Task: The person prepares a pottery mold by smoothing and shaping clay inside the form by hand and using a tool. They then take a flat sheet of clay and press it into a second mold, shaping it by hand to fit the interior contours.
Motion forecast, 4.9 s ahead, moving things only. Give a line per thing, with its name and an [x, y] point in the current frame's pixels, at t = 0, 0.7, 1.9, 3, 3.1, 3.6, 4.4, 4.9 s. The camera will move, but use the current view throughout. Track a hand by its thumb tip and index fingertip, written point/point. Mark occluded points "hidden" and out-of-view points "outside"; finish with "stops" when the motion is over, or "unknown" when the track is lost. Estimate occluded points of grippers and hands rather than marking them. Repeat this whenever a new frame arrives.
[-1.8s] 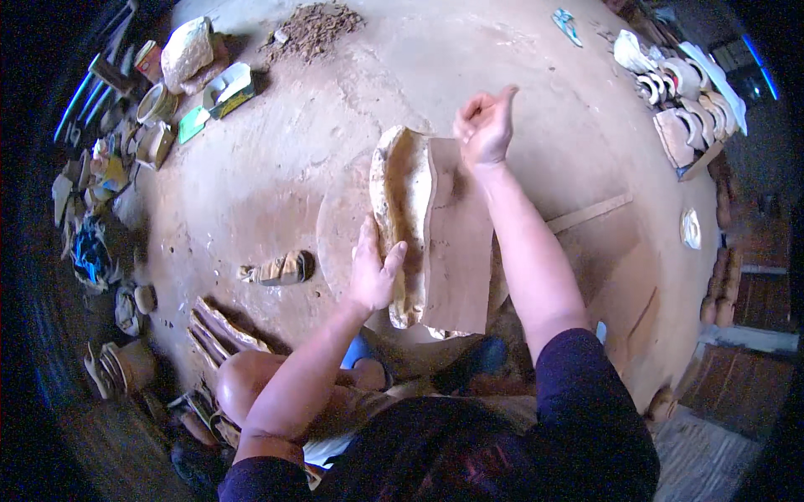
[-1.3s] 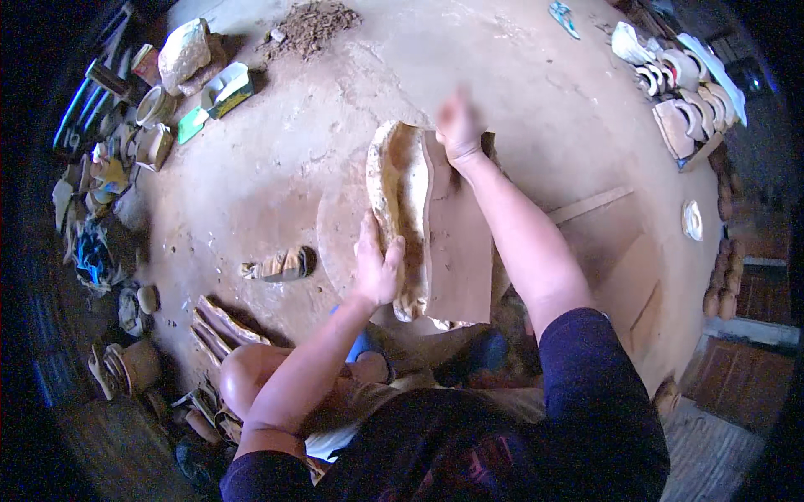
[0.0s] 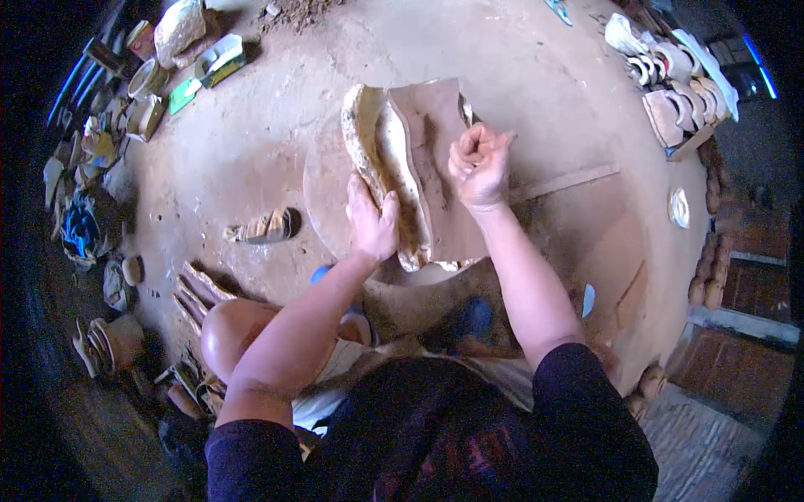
cream plaster mold: [400, 173] [402, 175] [410, 172] [408, 176] [408, 174] [409, 177] [409, 184] [409, 188]
flat brown clay slab: [438, 169] [439, 163] [443, 164] [439, 167] [441, 166] [439, 166] [432, 191] [426, 202]
left hand: [393, 195]/[357, 172] [399, 199]/[356, 176] [399, 209]/[355, 180] [393, 208]/[353, 177] [393, 208]/[354, 178] [397, 210]/[355, 180] [373, 218]/[346, 191] [365, 209]/[344, 178]
right hand: [501, 132]/[463, 153] [497, 180]/[474, 197] [469, 238]/[489, 233] [462, 237]/[486, 232] [464, 236]/[480, 230] [464, 229]/[475, 222] [419, 252]/[446, 229] [409, 238]/[439, 218]

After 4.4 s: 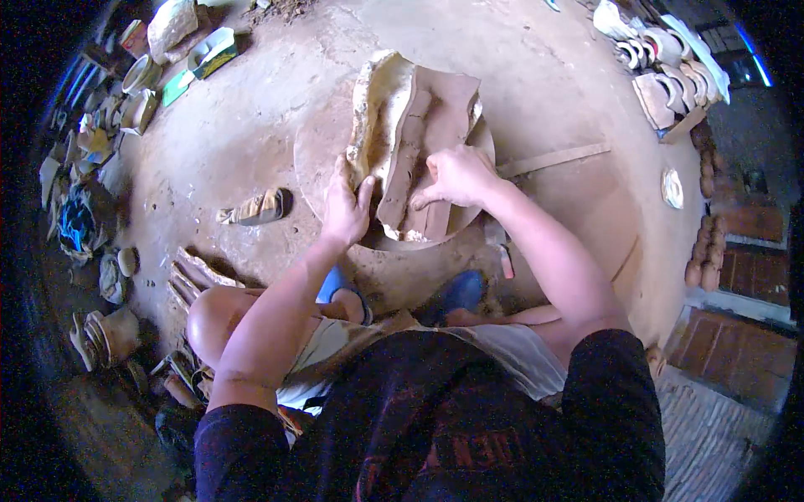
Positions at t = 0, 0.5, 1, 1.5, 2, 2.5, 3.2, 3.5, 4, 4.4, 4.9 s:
cream plaster mold: [404, 144] [405, 148] [389, 148] [392, 157] [387, 162] [392, 160] [399, 157] [398, 158] [396, 158] [400, 157] [405, 156]
flat brown clay slab: [427, 151] [421, 162] [399, 167] [386, 172] [378, 167] [384, 164] [385, 160] stops
left hand: [369, 179]/[341, 155] [361, 170]/[338, 142] [330, 207]/[309, 193] [307, 181]/[289, 166] [333, 163]/[297, 150] unknown
right hand: [418, 208]/[444, 184] [407, 195]/[436, 175] [348, 192]/[324, 201] [356, 166]/[326, 164] [383, 163]/[363, 154] [394, 174]/[371, 153] [423, 173]/[382, 144] [410, 179]/[385, 151] [387, 180]/[384, 161] [390, 216]/[388, 180] [416, 229]/[394, 177]

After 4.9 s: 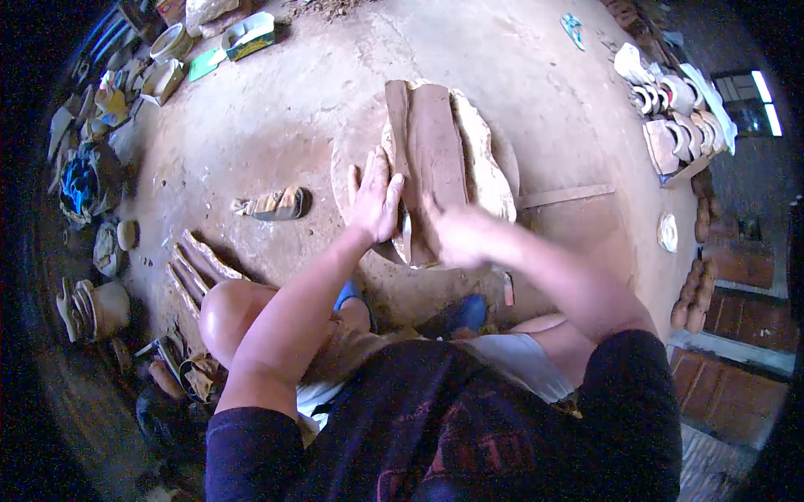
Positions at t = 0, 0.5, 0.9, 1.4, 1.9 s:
right hand: [452, 246]/[434, 192] [447, 274]/[433, 219] [454, 256]/[436, 202] [447, 300]/[436, 240] [455, 297]/[447, 240]

